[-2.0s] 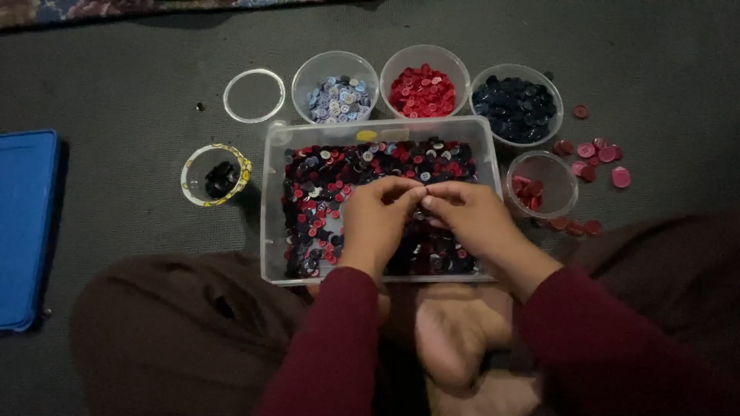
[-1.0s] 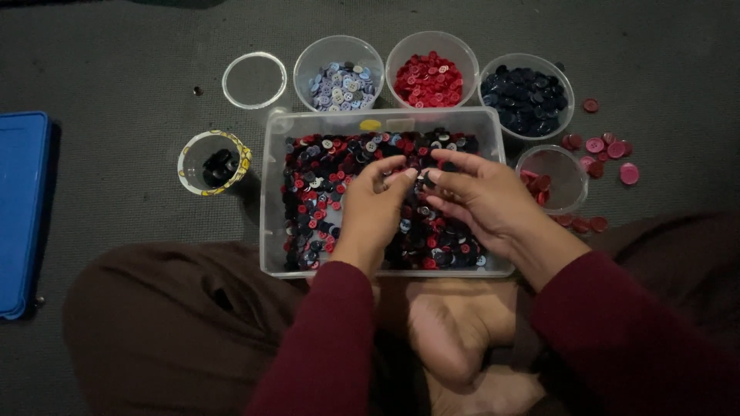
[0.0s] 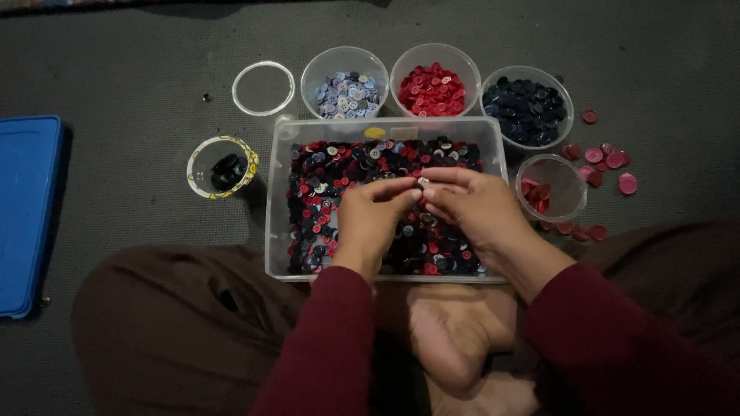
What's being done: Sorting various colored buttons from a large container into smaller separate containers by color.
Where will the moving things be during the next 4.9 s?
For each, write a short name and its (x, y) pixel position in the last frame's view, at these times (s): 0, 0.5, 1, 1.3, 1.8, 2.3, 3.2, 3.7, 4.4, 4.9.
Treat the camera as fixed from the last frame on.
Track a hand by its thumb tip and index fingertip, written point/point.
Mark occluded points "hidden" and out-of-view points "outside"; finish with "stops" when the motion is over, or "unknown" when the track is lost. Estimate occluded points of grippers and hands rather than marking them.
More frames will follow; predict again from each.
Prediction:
dark navy button: (420, 186) (421, 184) (421, 176) (434, 184) (430, 178) (482, 114) hidden hidden hidden hidden
dark navy button: hidden hidden hidden (413, 181) (424, 185) (414, 188) (465, 156) (493, 92) hidden hidden
left hand: (423, 197)/(414, 180) (421, 192)/(413, 180) (419, 185)/(409, 174) (414, 190)/(405, 179) (420, 209)/(427, 178) (417, 198)/(410, 184) (461, 160)/(463, 163) (494, 102)/(480, 94) (417, 241)/(391, 219) (414, 213)/(409, 203)
right hand: (427, 193)/(427, 170) (436, 191)/(434, 167) (425, 186)/(427, 172) (436, 193)/(433, 179) (434, 186)/(431, 175) (490, 128)/(481, 112) (545, 106)/(544, 94) (448, 216)/(447, 211) (422, 260)/(430, 240) (431, 226)/(423, 210)

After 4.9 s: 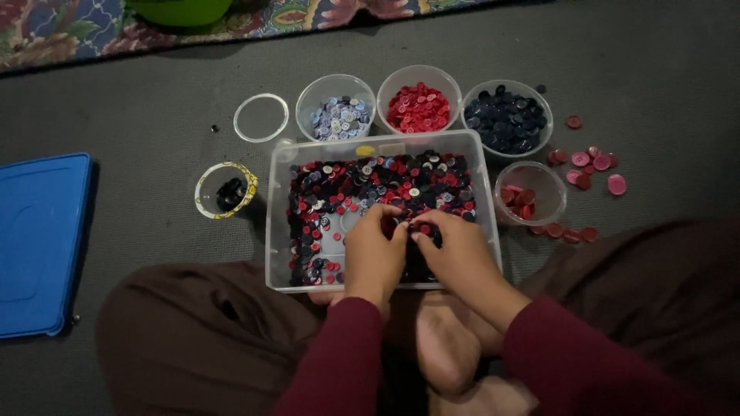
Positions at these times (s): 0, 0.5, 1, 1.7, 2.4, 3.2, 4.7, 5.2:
dark navy button: hidden hidden hidden hidden hidden hidden (384, 179) (412, 164)
left hand: (403, 225)/(399, 216) (400, 230)/(398, 219) (412, 236)/(398, 224) (408, 238)/(402, 234) (409, 226)/(411, 218) (417, 229)/(417, 216) (360, 192)/(354, 193) (356, 200)/(354, 190)
right hand: (420, 237)/(413, 222) (425, 244)/(419, 229) (425, 245)/(422, 234) (428, 258)/(424, 240) (421, 238)/(419, 219) (423, 213)/(421, 205) (389, 186)/(390, 177) (409, 170)/(417, 161)

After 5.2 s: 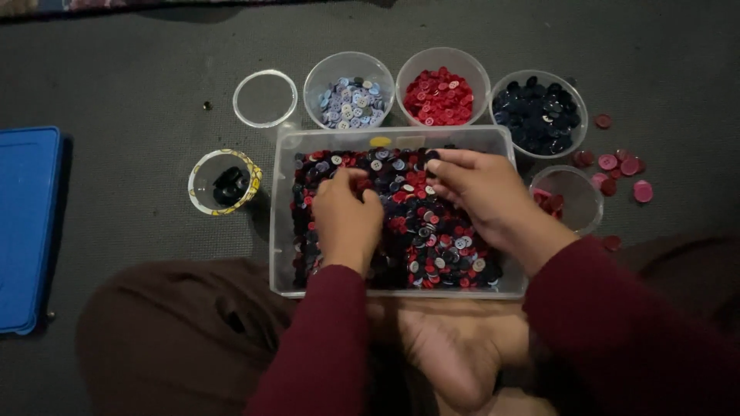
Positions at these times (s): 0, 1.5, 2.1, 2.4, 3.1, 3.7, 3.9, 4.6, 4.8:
dark navy button: hidden hidden (440, 185) (449, 148) hidden hidden hidden hidden hidden
dark navy button: hidden hidden (414, 183) (420, 171) (498, 101) hidden hidden hidden hidden
left hand: (367, 193)/(365, 181) (428, 202)/(423, 195) (412, 188)/(412, 184) (415, 175)/(418, 171) (492, 110)/(489, 113) (410, 218)/(411, 206) (338, 207)/(341, 202) (404, 208)/(399, 213) (360, 215)/(355, 216)
right hand: (430, 163)/(436, 152) (453, 208)/(455, 189) (450, 193)/(442, 184) (459, 154)/(458, 140) (504, 152)/(507, 127) (434, 236)/(432, 211) (417, 244)/(409, 235) (443, 237)/(423, 242) (450, 233)/(427, 242)

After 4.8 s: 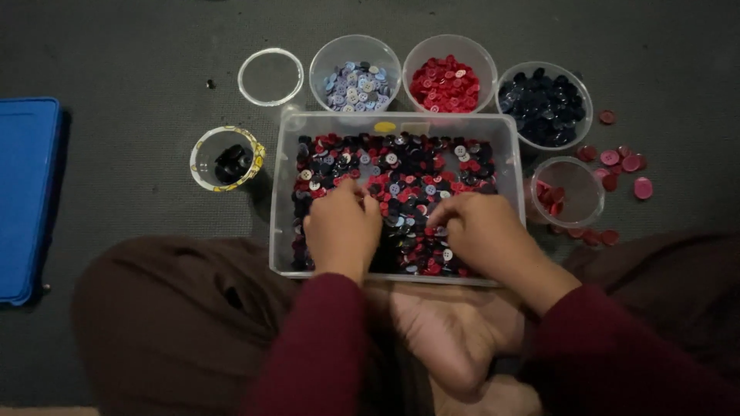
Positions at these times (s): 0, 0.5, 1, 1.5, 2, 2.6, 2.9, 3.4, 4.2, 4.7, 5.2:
dark navy button: hidden hidden (424, 162) (447, 142) (526, 99) hidden hidden hidden hidden hidden hidden
left hand: (366, 201)/(361, 201) (405, 179)/(405, 161) (401, 167)/(410, 167) (404, 173)/(407, 175) (410, 176)/(414, 176) (390, 182)/(384, 176) (398, 173)/(403, 167) (409, 175)/(403, 173) (544, 91)/(531, 85) (440, 175)/(429, 170) (443, 183)/(436, 181)
right hand: (457, 222)/(433, 230) (425, 174)/(425, 155) (425, 168)/(429, 162) (453, 148)/(445, 148) (535, 104)/(536, 102) (430, 195)/(426, 183) (431, 197)/(431, 190) (440, 197)/(440, 189) (486, 187)/(454, 197) (466, 178)/(465, 179) (522, 132)/(515, 125)

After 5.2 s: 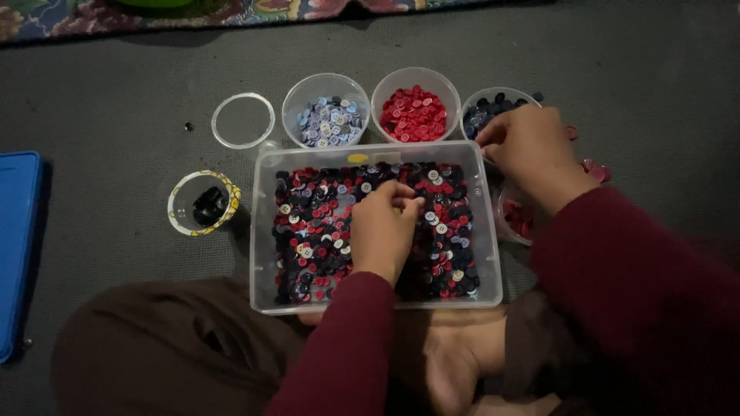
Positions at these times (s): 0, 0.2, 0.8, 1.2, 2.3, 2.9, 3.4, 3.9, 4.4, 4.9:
small red button: (480, 143) (481, 122) hidden hidden hidden hidden hidden hidden hidden hidden
small red button: hidden hidden hidden hidden (411, 211) (416, 198) (409, 136) hidden hidden hidden
left hand: (419, 205)/(413, 203) (419, 204)/(409, 202) (355, 229)/(304, 203) (402, 257)/(360, 237) (378, 225)/(376, 222) (408, 207)/(412, 199) (393, 238)/(386, 224) (396, 237)/(364, 210) (360, 226)/(357, 221) (398, 216)/(396, 206)
right hand: (490, 152)/(484, 146) (480, 136)/(481, 128) (418, 248)/(427, 216) (400, 288)/(415, 245) (415, 221)/(413, 211) (420, 210)/(421, 200) (408, 144)/(408, 148) (409, 233)/(418, 206) (433, 233)/(431, 221) (421, 213)/(422, 206)

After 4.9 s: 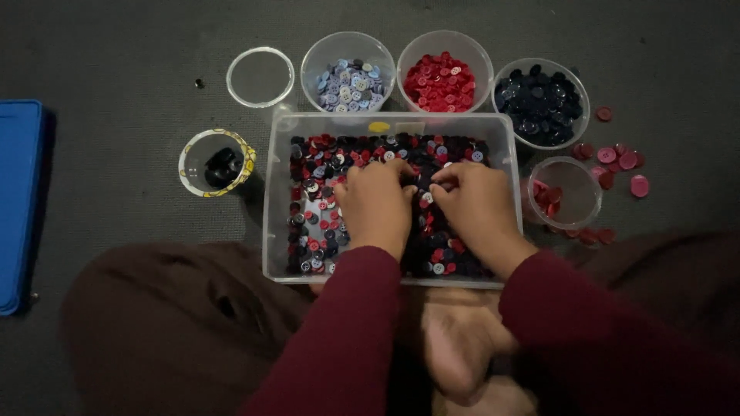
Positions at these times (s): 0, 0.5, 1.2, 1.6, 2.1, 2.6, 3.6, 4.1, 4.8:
dark navy button: (434, 183) (441, 160) (545, 66) hidden hidden hidden hidden hidden hidden
dark navy button: (412, 180) (406, 171) (462, 143) (531, 89) hidden hidden hidden hidden hidden
dark navy button: hidden hidden hidden hidden hidden hidden (424, 184) (420, 169) (419, 173)
left hand: (411, 191)/(409, 179) (404, 179)/(399, 176) (459, 153)/(451, 152) (531, 96)/(519, 91) (400, 210)/(400, 198) (396, 196)/(384, 186) (416, 189)/(416, 183) (424, 180)/(420, 168) (418, 179)/(419, 171)
right hand: (436, 189)/(437, 181) (446, 172)/(444, 164) (558, 71)/(542, 67) (490, 205)/(492, 190) (438, 211)/(443, 199) (430, 185)/(430, 164) (543, 102)/(544, 86) (433, 181)/(428, 157) (445, 172)/(444, 163)

